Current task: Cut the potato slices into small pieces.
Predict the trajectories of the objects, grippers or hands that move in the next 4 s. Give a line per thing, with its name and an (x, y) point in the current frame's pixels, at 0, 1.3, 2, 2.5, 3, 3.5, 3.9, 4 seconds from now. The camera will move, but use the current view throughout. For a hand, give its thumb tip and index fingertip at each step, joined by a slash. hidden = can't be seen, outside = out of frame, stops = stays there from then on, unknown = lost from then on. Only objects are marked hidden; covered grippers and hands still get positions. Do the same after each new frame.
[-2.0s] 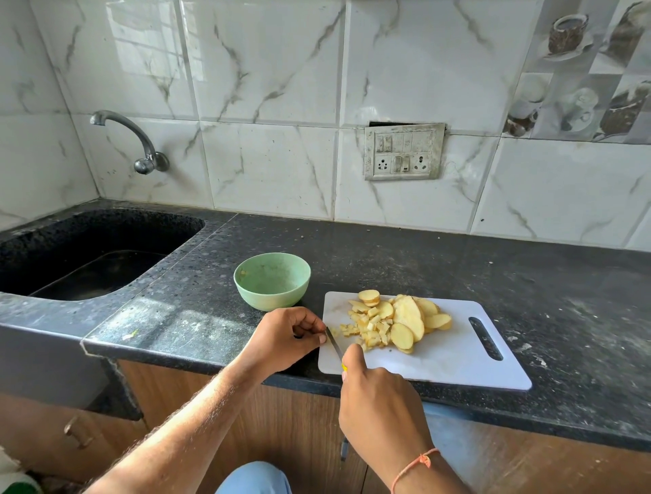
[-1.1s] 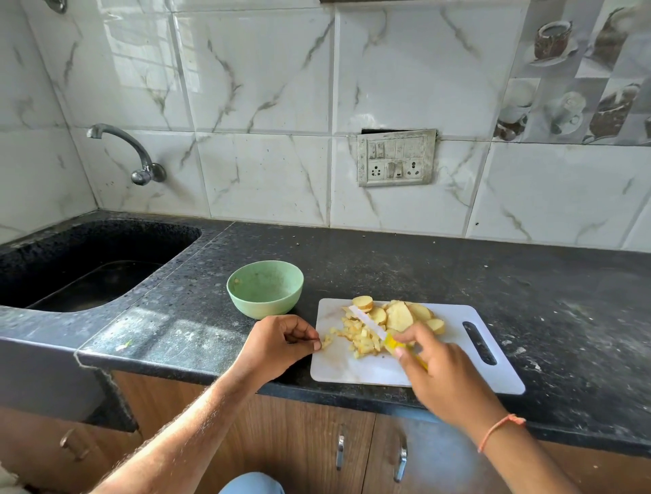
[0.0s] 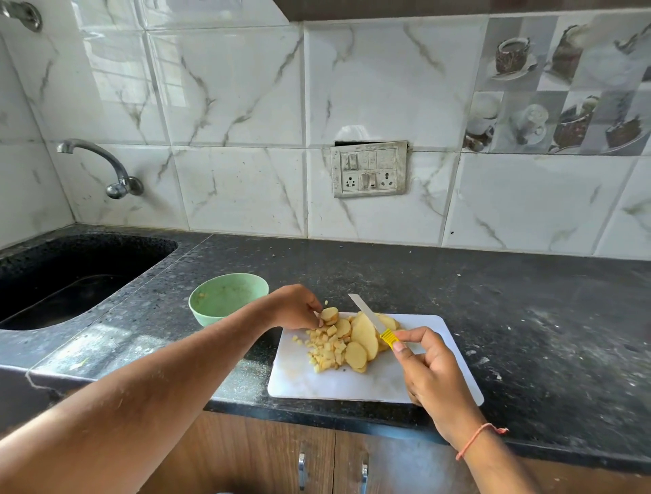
small knife with yellow handle: (387, 335) (345, 357) (306, 385) (323, 375) (306, 367) (297, 366) (294, 381) (298, 393)
thin oval potato slice: hidden (286, 351) (279, 331) (287, 348) stops
left hand: (318, 321)/(323, 311) (288, 365)/(283, 346) (272, 327)/(272, 331) (280, 344)/(284, 332) (291, 361)/(291, 340) (290, 362)/(287, 345) stops
right hand: (398, 343)/(397, 341) (350, 364)/(354, 359) (310, 394)/(312, 382) (324, 383)/(324, 367) (306, 373)/(306, 357) (300, 369)/(296, 356) (304, 386)/(298, 378) (310, 399)/(303, 386)

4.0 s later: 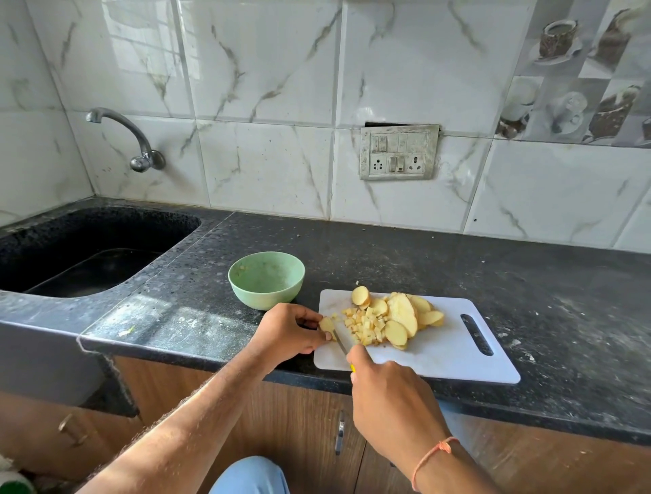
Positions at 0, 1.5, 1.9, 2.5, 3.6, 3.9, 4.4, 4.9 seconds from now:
small knife with yellow handle: (351, 365) (362, 368) (340, 345) (352, 373) (397, 333) (396, 333) (374, 356) (361, 358)
thin oval potato slice: (328, 327) (329, 328) (328, 330) (331, 329) (334, 333) (341, 331) (339, 337) (338, 338)
left hand: (334, 338)/(327, 323) (324, 335)/(319, 328) (323, 333)/(319, 328) (325, 335)/(321, 329) (333, 335)/(341, 325) (341, 339)/(332, 330) stops
right hand: (362, 370)/(355, 358) (362, 369)/(362, 364) (342, 346)/(341, 341) (359, 376)/(353, 365) (404, 342)/(398, 335) (401, 341)/(398, 333) (378, 361)/(376, 349) (365, 363)/(357, 349)

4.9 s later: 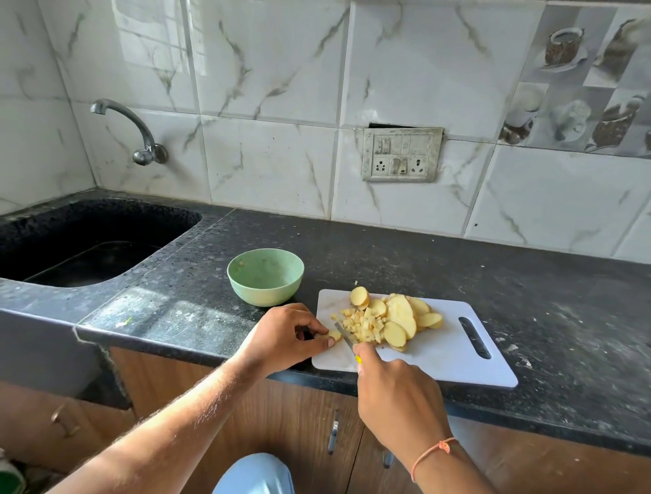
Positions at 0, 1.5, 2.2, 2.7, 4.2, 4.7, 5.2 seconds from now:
small knife with yellow handle: (357, 356) (358, 362) (371, 372) (352, 361) (350, 358) (348, 362) (365, 363)
right hand: (361, 362)/(354, 348) (361, 367)/(356, 351) (377, 376)/(372, 363) (355, 367)/(349, 348) (354, 362)/(348, 345) (351, 366)/(344, 348) (370, 370)/(363, 351)

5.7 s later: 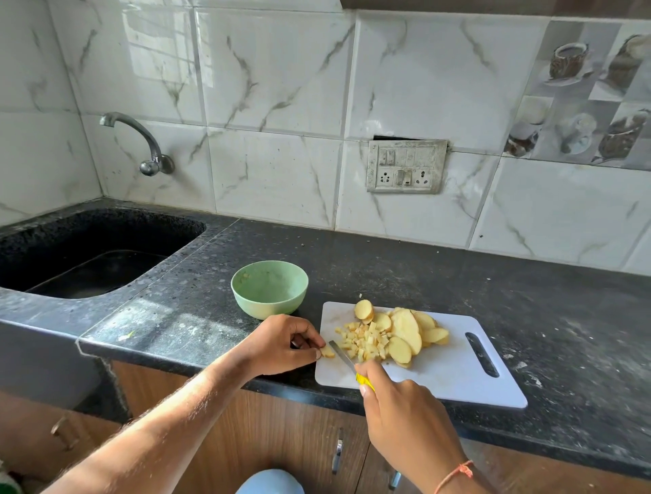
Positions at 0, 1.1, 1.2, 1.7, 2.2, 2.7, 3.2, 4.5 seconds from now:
small knife with yellow handle: (361, 379) (358, 387) (361, 393) (423, 344) (443, 335) (448, 335) (448, 335) (445, 340)
round potato slice: (363, 310) (363, 310) (363, 310) (363, 310) (363, 310) (363, 310) (362, 306) (332, 348)
left hand: (316, 353)/(321, 347) (322, 351)/(321, 349) (322, 351)/(320, 348) (323, 353)/(323, 347) (334, 348)/(331, 344) (376, 289)/(388, 290) (368, 317)/(364, 292) (340, 368)/(332, 331)
right hand: (365, 381)/(358, 364) (362, 387)/(354, 368) (365, 396)/(358, 376) (431, 353)/(419, 340) (454, 339)/(446, 325) (459, 339)/(450, 325) (457, 338)/(451, 325) (452, 344)/(445, 331)

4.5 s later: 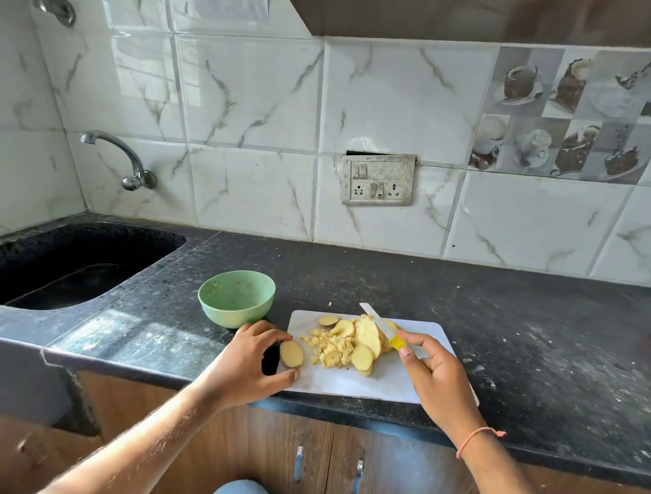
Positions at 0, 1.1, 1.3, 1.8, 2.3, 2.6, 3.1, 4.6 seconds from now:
small knife with yellow handle: (397, 342) (316, 365) (320, 365) (312, 361) (318, 368) (320, 362) (303, 358) (319, 368)
right hand: (403, 347)/(396, 334) (318, 370)/(314, 353) (326, 372)/(318, 349) (315, 377)/(311, 349) (319, 375)/(316, 353) (323, 370)/(317, 343) (310, 362)/(303, 342) (320, 372)/(315, 354)

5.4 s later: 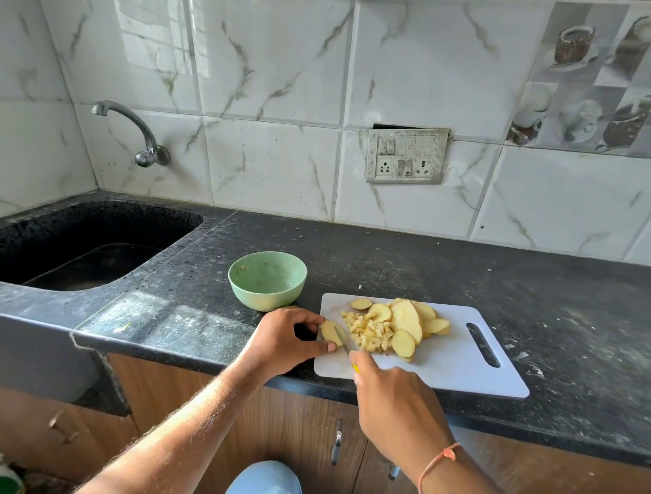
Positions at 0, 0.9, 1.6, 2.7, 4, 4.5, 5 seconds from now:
small knife with yellow handle: (354, 365) (366, 355) (348, 343) (357, 341) (358, 358) (391, 361) (404, 340)
left hand: (335, 347)/(326, 322) (333, 348)/(322, 325) (334, 347)/(325, 325) (346, 349)/(331, 319) (343, 349)/(334, 323) (342, 348)/(330, 322) (348, 350)/(353, 319)
right hand: (361, 374)/(352, 358) (370, 359)/(363, 341) (349, 342)/(345, 334) (359, 338)/(354, 328) (367, 366)/(358, 356) (393, 369)/(381, 351) (413, 348)/(404, 335)

